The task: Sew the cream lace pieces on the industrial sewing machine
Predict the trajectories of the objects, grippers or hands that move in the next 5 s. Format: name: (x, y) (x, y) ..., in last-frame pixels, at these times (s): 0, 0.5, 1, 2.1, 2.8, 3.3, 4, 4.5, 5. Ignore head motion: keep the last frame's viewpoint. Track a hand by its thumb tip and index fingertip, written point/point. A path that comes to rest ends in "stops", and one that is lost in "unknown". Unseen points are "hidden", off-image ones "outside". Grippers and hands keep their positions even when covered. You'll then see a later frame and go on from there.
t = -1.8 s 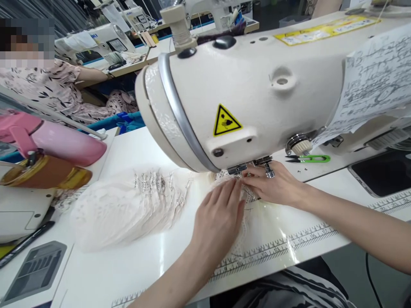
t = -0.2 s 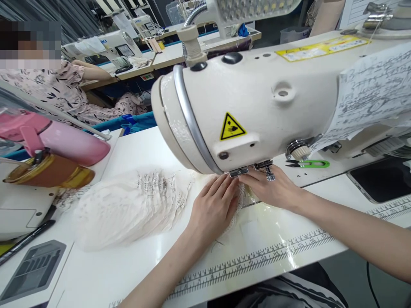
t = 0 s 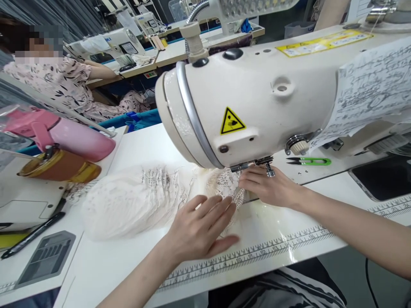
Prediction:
cream lace piece: (228, 188) (225, 185) (228, 183) (238, 192) (237, 190) (233, 191) (234, 189) (238, 188) (238, 185)
left hand: (237, 229)/(237, 207) (221, 203)/(220, 193) (216, 194)/(231, 194) (231, 197)/(241, 177) (229, 197)/(241, 181) (224, 194)/(235, 179) (230, 194)/(234, 177) (232, 193)/(238, 178) (232, 190)/(238, 176)
right hand: (256, 179)/(244, 185) (251, 184)/(244, 190) (248, 185)/(241, 190) (251, 178)/(248, 187) (254, 178)/(243, 182) (245, 184)/(236, 186) (248, 182)/(240, 186) (254, 179)/(243, 179) (256, 176)/(245, 175)

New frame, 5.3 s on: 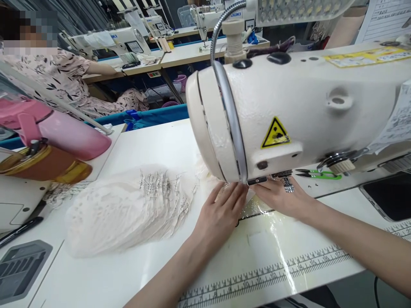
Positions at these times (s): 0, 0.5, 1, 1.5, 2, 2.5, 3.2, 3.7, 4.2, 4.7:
cream lace piece: (248, 193) (246, 194) (238, 194) (233, 193) (245, 203) (239, 208) (240, 207) (243, 205) (244, 203) (246, 195)
left hand: (239, 203)/(248, 189) (236, 201)/(243, 193) (229, 208)/(236, 203) (240, 211)/(238, 214) (239, 214)/(248, 194) (236, 214)/(247, 191) (239, 212)/(248, 188) (242, 210)/(250, 186) (242, 209)/(249, 187) (243, 208)/(250, 199)
right hand: (265, 186)/(255, 183) (265, 188)/(250, 188) (251, 205)/(250, 207) (250, 216)/(247, 215) (253, 211)/(247, 216) (249, 211)/(248, 218) (251, 207)/(247, 215) (259, 198)/(253, 208) (269, 188)/(258, 196) (261, 191)/(255, 196)

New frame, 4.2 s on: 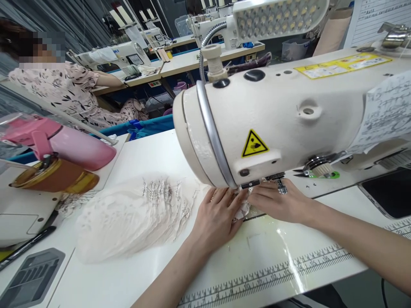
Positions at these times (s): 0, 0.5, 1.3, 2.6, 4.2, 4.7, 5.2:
cream lace piece: (243, 206) (242, 199) (239, 197) (214, 184) (205, 181) (209, 188) (209, 188)
cream lace piece: (126, 219) (126, 219) (126, 219) (126, 219) (126, 219) (125, 217) (139, 216)
left hand: (241, 212)/(247, 190) (242, 212)/(248, 202) (233, 203)/(238, 196) (239, 203)/(245, 189) (238, 202)/(239, 186) (173, 213)/(167, 206) (106, 222)/(109, 224)
right hand: (266, 191)/(256, 199) (258, 194)/(253, 199) (255, 194)/(247, 201) unknown

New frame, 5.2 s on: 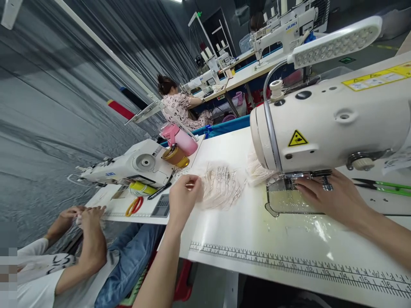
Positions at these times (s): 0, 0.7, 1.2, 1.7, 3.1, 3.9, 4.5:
cream lace piece: (211, 184) (144, 169) (282, 218) (287, 217) (286, 213) (279, 200) (277, 195)
left hand: (200, 179)/(200, 181) (121, 156)/(119, 155) (281, 197)/(281, 193) (292, 213)/(294, 188) (287, 205)/(291, 184) (288, 238)/(289, 218) (276, 219)/(280, 213)

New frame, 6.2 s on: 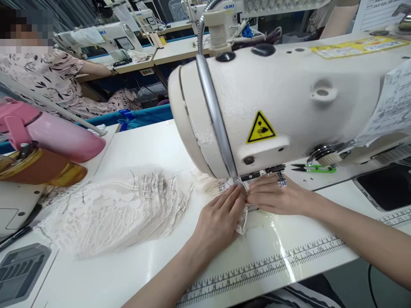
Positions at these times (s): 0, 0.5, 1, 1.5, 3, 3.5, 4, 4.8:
cream lace piece: (240, 207) (243, 206) (237, 208) (236, 203) (242, 195) (239, 194) (236, 198) (240, 196)
left hand: (237, 210)/(246, 200) (239, 208)/(250, 195) (233, 207)/(239, 198) (231, 204)/(236, 193) (235, 205)/(246, 191) (228, 202)/(241, 188) (228, 204)/(240, 188) (237, 202)/(240, 184)
right hand: (255, 199)/(249, 203) (258, 190)/(249, 190) (250, 200)/(243, 205) (248, 195)/(242, 201) (256, 184)/(243, 184) (259, 185)/(244, 184) (251, 194)/(242, 198) (255, 188)/(247, 193)

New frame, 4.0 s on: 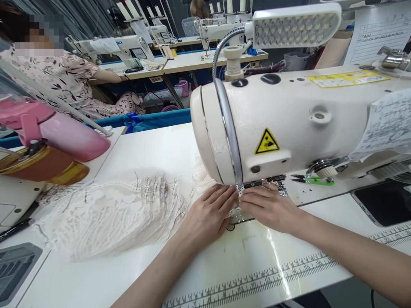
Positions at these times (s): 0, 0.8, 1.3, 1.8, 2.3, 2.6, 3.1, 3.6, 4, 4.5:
cream lace piece: (236, 205) (240, 203) (244, 199) (242, 199) (240, 199) (236, 199) (237, 202) (240, 202) (219, 183) (215, 180)
left hand: (228, 211)/(241, 195) (237, 210)/(241, 192) (241, 210)/(245, 191) (243, 210)/(247, 195) (234, 210)/(243, 195) (233, 207)/(241, 193) (235, 209)/(243, 196) (236, 206)/(243, 191) stops
right hand: (251, 202)/(242, 206) (255, 197)/(248, 201) (261, 190)/(251, 194) (262, 187)/(250, 190) (264, 191)/(248, 190) (255, 194)/(243, 194) (250, 201)/(241, 204) (253, 199)/(244, 201) (255, 194)/(246, 197) (260, 190)/(246, 192)

